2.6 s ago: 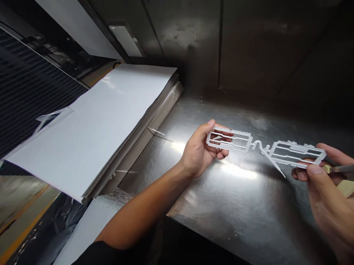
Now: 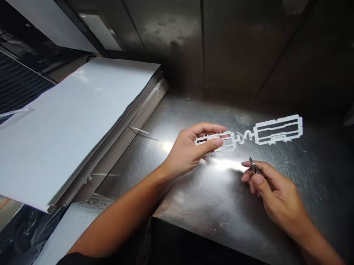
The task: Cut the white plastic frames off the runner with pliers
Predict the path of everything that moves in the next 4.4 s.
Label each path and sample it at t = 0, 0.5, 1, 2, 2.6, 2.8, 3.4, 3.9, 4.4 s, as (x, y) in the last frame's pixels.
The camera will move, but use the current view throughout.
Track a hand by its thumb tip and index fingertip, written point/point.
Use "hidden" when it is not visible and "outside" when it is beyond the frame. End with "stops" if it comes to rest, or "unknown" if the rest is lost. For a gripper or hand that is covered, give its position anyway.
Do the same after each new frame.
white plastic frame: (216, 142) (224, 156) (226, 158) hidden (203, 183) (203, 187) (202, 179) (204, 180) (205, 181)
white plastic frame: (278, 130) (291, 152) (289, 155) (256, 160) (241, 139) (225, 138) (231, 147) (232, 149) (233, 152)
white S-shaped plastic runner: (245, 137) (255, 153) (256, 156) hidden (225, 163) (242, 163) (262, 147) (262, 149) (263, 153)
cutting pliers with cream handles: (254, 169) (250, 169) (251, 170) (229, 182) (238, 181) (260, 174) (278, 161) (257, 163) (258, 163)
left hand: (228, 138)/(224, 131) (236, 153)/(235, 146) (239, 154)/(238, 148) (239, 163)/(239, 154) (240, 155)/(229, 155) (244, 161)/(230, 157) (235, 144)/(225, 145) (238, 146)/(227, 144) (238, 148)/(230, 147)
right hand: (251, 173)/(244, 165) (246, 174)/(240, 173) (245, 174)/(243, 182) (226, 188)/(228, 186) (231, 186)/(232, 178) (243, 170)/(245, 165) (267, 162)/(268, 149) (257, 164)/(257, 146) (257, 166)/(260, 143)

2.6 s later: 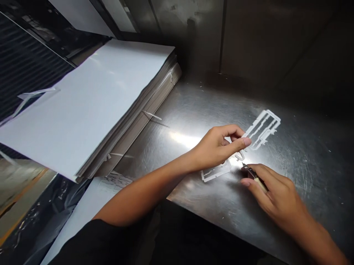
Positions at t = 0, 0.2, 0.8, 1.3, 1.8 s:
white plastic frame: (261, 130) (242, 128) (249, 137) (250, 140) (251, 143)
white S-shaped plastic runner: (240, 155) (260, 156) (286, 139) (286, 141) (286, 146)
cutting pliers with cream handles: (252, 174) (279, 169) (302, 157) (275, 157) (276, 157)
left hand: (258, 146)/(244, 146) (263, 154)/(245, 148) (254, 134)/(241, 135) (258, 136)/(243, 135) (258, 139)/(246, 138)
right hand: (245, 178)/(245, 171) (260, 163)/(261, 159) (290, 157)/(290, 144) (275, 159)/(275, 140) (276, 160)/(280, 136)

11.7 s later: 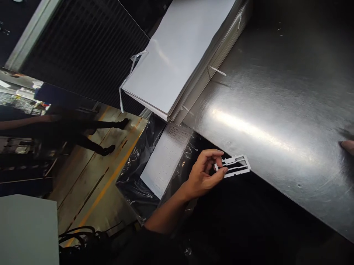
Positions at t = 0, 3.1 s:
white plastic frame: (233, 168) (180, 130)
white plastic frame: (233, 165) (182, 126)
left hand: (228, 170)/(222, 155) (180, 133)/(170, 115)

